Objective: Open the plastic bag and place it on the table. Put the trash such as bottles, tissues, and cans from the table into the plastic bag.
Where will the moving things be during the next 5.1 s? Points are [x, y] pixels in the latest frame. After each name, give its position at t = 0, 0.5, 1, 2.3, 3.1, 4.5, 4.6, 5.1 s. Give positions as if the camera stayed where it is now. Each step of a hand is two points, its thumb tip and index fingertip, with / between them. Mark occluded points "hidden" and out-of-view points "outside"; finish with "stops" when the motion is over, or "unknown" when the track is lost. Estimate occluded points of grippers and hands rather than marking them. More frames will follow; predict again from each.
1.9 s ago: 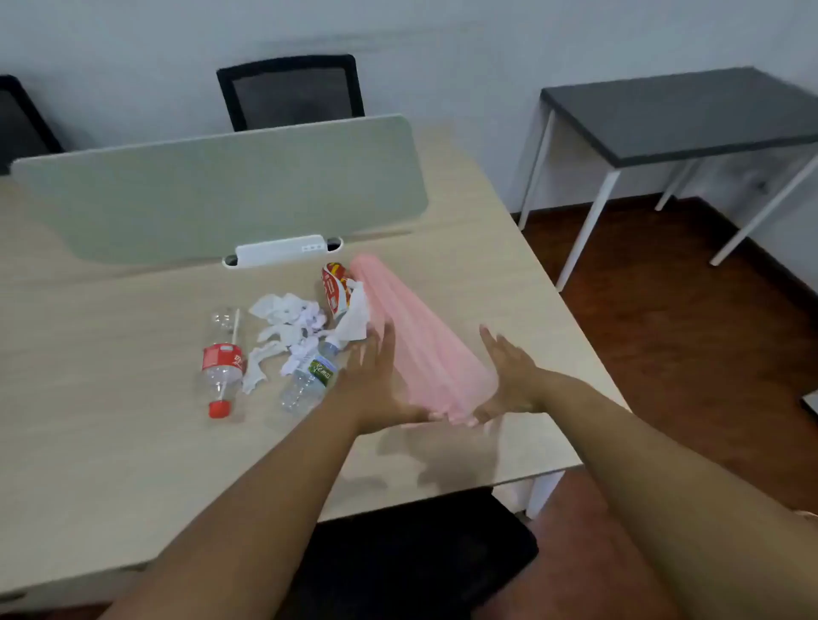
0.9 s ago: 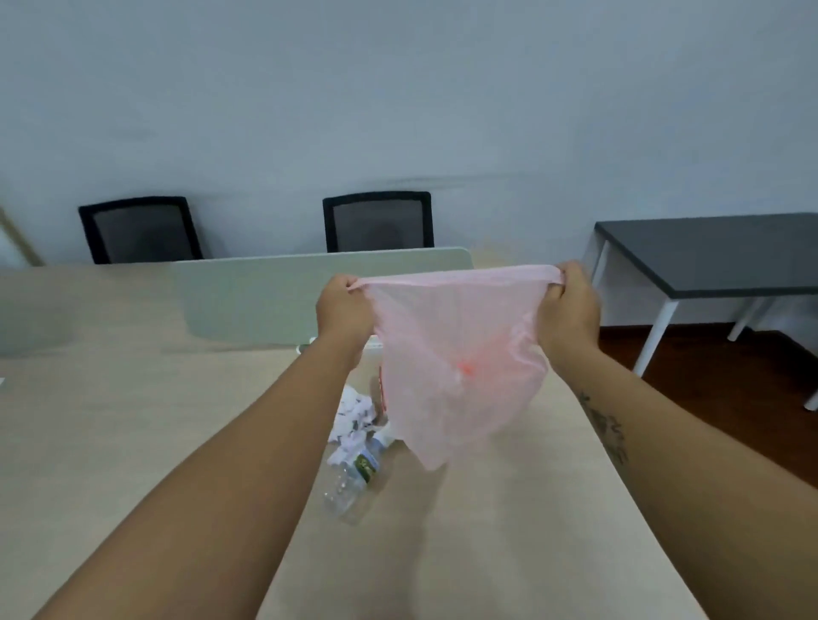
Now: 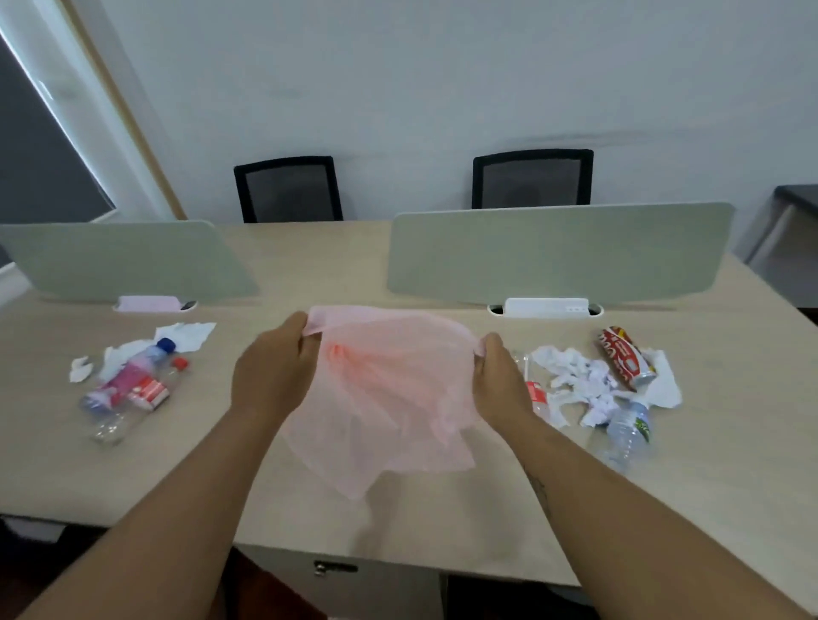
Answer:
pink plastic bag: [390, 390] [345, 425] [346, 387] [397, 348] [426, 349] [407, 354] [400, 354] [393, 347]
clear bottle with red label and cap: [533, 390] [533, 390] [479, 374] hidden [422, 349] stops
clear water bottle with green label: [628, 432] [628, 432] [628, 432] [627, 412] [455, 336] [428, 277] stops
bunch of crumpled white tissues: [584, 387] [584, 387] [584, 387] [584, 387] [584, 387] [453, 337] [444, 339] [406, 347]
left hand: [306, 324]/[305, 327] [351, 348]/[341, 362] [369, 306]/[356, 320] [471, 305]/[457, 311] [466, 284]/[448, 290] [435, 284]/[426, 293] [426, 279]/[419, 290] [420, 271]/[417, 283]
right hand: [482, 354]/[481, 359] [488, 421]/[525, 383] [474, 413]/[496, 367] [601, 445]/[646, 414] [450, 380]/[462, 339] [437, 345]/[438, 351] [424, 345]/[421, 347] [411, 374]/[405, 349]

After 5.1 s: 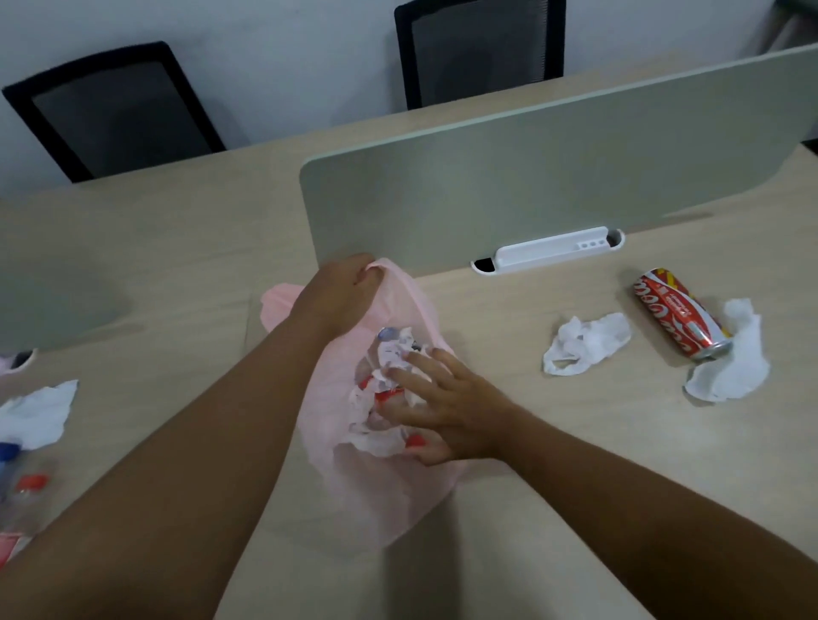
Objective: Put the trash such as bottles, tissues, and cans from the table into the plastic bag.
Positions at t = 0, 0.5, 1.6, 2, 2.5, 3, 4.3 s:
pink plastic bag: [364, 409] [400, 402] [402, 405] [441, 372] [447, 372] [397, 406] [430, 377]
red cola can: [680, 314] [680, 314] [680, 314] [680, 314] [680, 314] [680, 314] [669, 301]
bunch of crumpled white tissues: [383, 394] [424, 373] [424, 373] hidden hidden hidden hidden
white tissue sheet: [735, 358] [735, 358] [735, 358] [735, 358] [730, 344] [447, 375] [389, 386]
left hand: [374, 266]/[374, 284] [422, 283]/[423, 291] [410, 269]/[415, 281] [521, 258]/[513, 272] [531, 248]/[518, 265] [403, 260]/[393, 278] [469, 256]/[461, 270]
right hand: [405, 448]/[383, 404] [533, 368]/[559, 309] [479, 398]/[475, 331] [659, 367]/[729, 321] [732, 381]/[735, 377] [468, 419]/[469, 421] [662, 354]/[660, 310]

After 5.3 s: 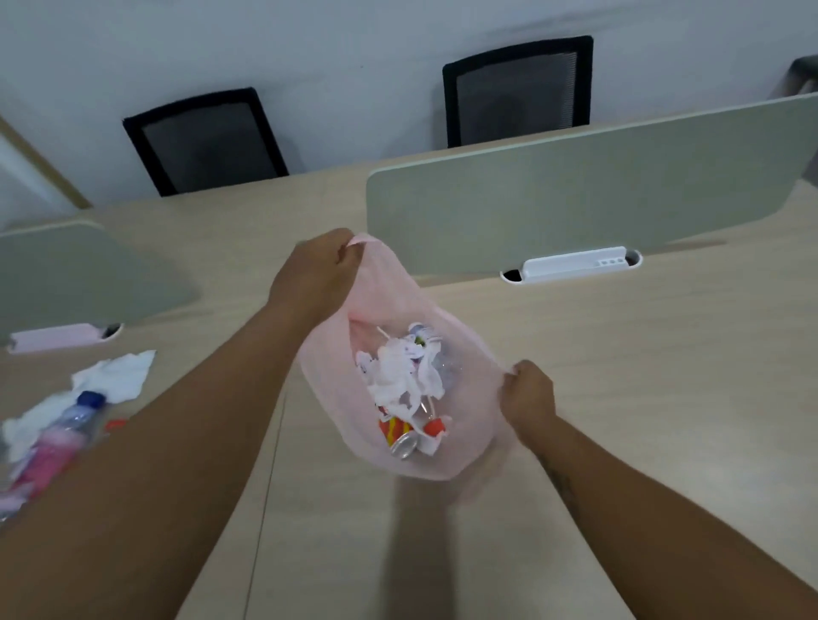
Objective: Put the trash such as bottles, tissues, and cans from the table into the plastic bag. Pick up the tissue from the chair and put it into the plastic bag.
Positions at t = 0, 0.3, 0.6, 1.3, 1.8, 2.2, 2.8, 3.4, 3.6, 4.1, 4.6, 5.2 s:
pink plastic bag: [399, 377] [415, 275] [488, 317] [492, 405] [493, 421] [512, 435] [660, 445] [729, 421] [721, 416] [655, 431] [666, 486] [525, 483]
torn white tissue: hidden hidden hidden hidden outside outside outside outside outside outside [775, 504] [505, 462]
left hand: [352, 240]/[348, 263] [275, 156]/[270, 193] [393, 200]/[390, 227] [554, 530]/[552, 492] [569, 569]/[584, 543] [608, 592]/[613, 556] [758, 548]/[753, 512] outside/[817, 473] outside outside/[801, 494] [707, 419]/[677, 426] [479, 349]/[467, 366]
right hand: [514, 379]/[510, 383] [575, 230]/[567, 238] [683, 302]/[672, 299] outside outside outside outside outside outside outside outside [513, 504]/[529, 412]

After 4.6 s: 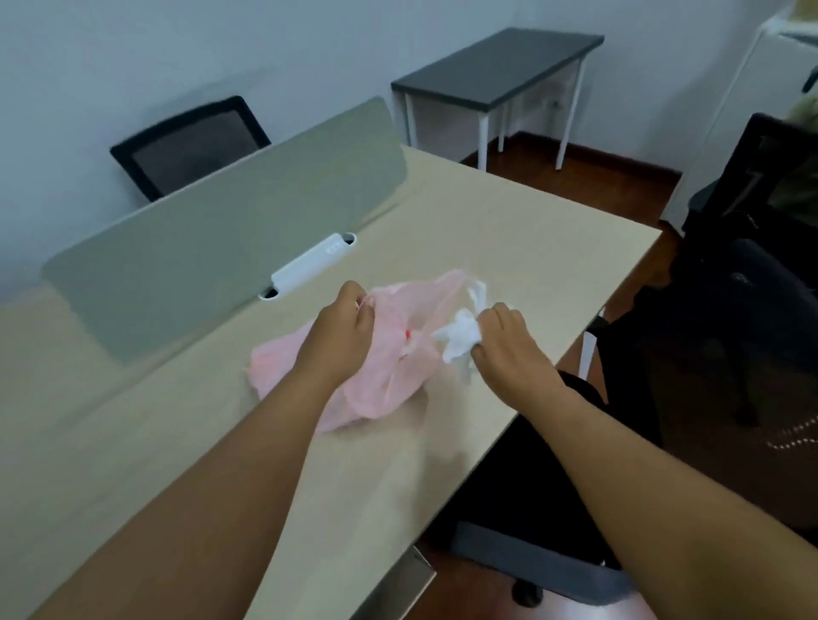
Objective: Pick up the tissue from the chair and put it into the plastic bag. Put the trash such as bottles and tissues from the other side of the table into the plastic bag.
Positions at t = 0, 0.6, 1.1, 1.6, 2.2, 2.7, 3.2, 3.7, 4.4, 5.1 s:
pink plastic bag: [377, 352] [281, 408] [342, 422] [404, 442] [386, 442] [360, 434] [324, 419] [212, 455] outside outside
black mesh office chair: [652, 447] [652, 447] [652, 447] [665, 463] [646, 473] [617, 478] [605, 477] [605, 477] hidden hidden
torn white tissue: [460, 330] [330, 431] [330, 431] [330, 431] [330, 431] [330, 431] [330, 431] [330, 431] hidden hidden
left hand: [369, 297]/[361, 312] [186, 336]/[189, 356] [340, 334]/[334, 353] [403, 368]/[389, 382] [370, 376]/[357, 391] [304, 374]/[295, 388] [241, 371]/[233, 386] [88, 457]/[41, 473] unknown
right hand: [506, 340]/[495, 353] [319, 443]/[292, 371] [529, 449]/[510, 381] outside/[814, 536] outside/[633, 574] [466, 566]/[483, 532] [386, 451]/[404, 385] [270, 358]/[275, 361] outside outside

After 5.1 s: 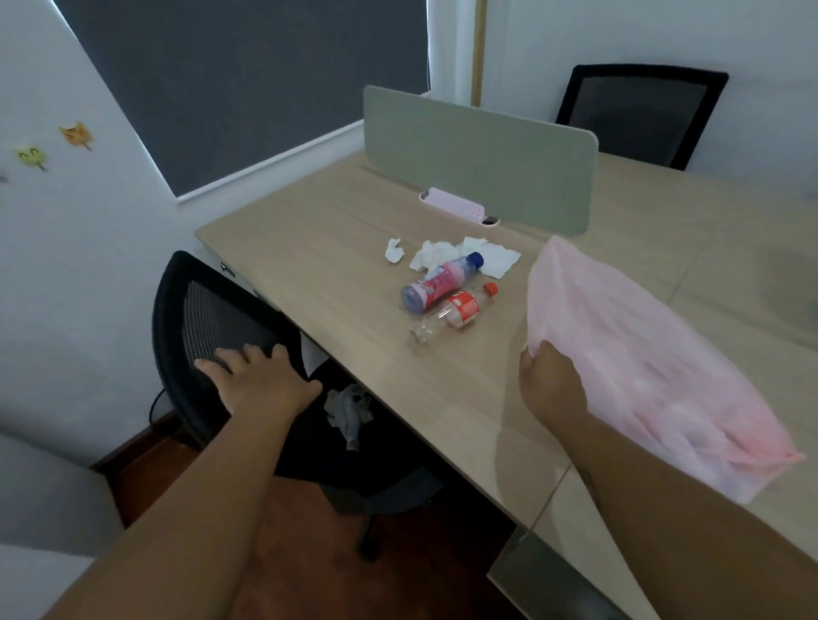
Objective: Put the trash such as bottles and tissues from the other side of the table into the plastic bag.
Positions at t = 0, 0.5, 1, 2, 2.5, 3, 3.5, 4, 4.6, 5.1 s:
pink plastic bag: [645, 371] [638, 351] [629, 349] [631, 334] [626, 343] [645, 348] [653, 346] [652, 344] [615, 327] [593, 311]
black mesh office chair: [262, 384] [336, 243] stops
clear bottle with red label and cap: [456, 312] [456, 312] [480, 297] hidden hidden hidden hidden hidden hidden hidden
pink-label bottle with blue cap: [441, 281] [441, 281] [441, 281] [441, 281] [452, 275] [551, 252] [521, 252] [615, 308] hidden hidden
pile of white tissues: [463, 256] [463, 256] [463, 256] [463, 256] [463, 256] [463, 256] [463, 256] [463, 256] [463, 256] [486, 260]
left hand: [323, 376]/[274, 341] [451, 337]/[419, 289] [472, 320]/[462, 290] [570, 288]/[573, 282] [448, 285]/[434, 270] [521, 235]/[524, 237] [496, 229]/[498, 243] [611, 273]/[609, 280] [473, 287]/[451, 241] [493, 272]/[484, 256]
right hand: [528, 348]/[533, 364] [592, 309]/[580, 318] [628, 291]/[620, 321] [676, 284]/[652, 308] [606, 295]/[609, 302] [710, 316]/[703, 324] [725, 320]/[719, 326] [672, 303]/[658, 301] [565, 282]/[561, 287] [559, 286]/[560, 287]

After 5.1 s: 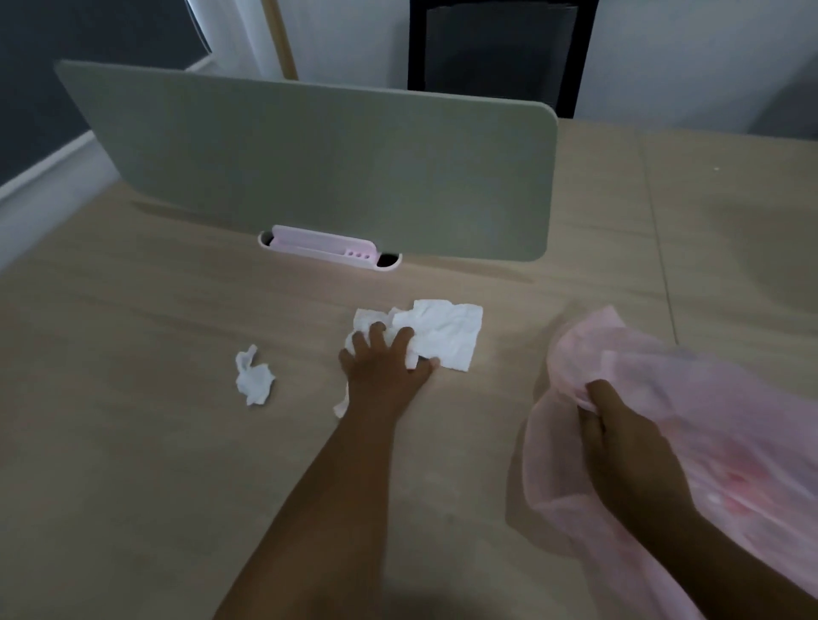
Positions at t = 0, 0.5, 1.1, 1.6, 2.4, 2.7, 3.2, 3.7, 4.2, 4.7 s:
pink plastic bag: [677, 454] [800, 534] outside outside outside outside [702, 511] [526, 471] [573, 500] [657, 545]
pile of white tissues: [412, 335] [556, 363] outside outside [794, 504] [794, 504] hidden hidden hidden hidden
small crumpled white tissue: [253, 377] [253, 377] [253, 377] [253, 377] [253, 377] [253, 377] [253, 377] [246, 370] [410, 351] [539, 388]
left hand: [435, 361]/[408, 330] [495, 359]/[478, 351] outside outside/[733, 452] [671, 449]/[677, 453] [716, 462]/[711, 478] [301, 430]/[262, 382] [258, 392]/[250, 369] [411, 371]/[400, 365] [533, 366]/[505, 356]
right hand: [586, 404]/[577, 392] [703, 410]/[694, 401] outside outside outside outside [565, 392]/[549, 387] [426, 379]/[415, 383] [558, 389]/[544, 387] [731, 442]/[700, 444]

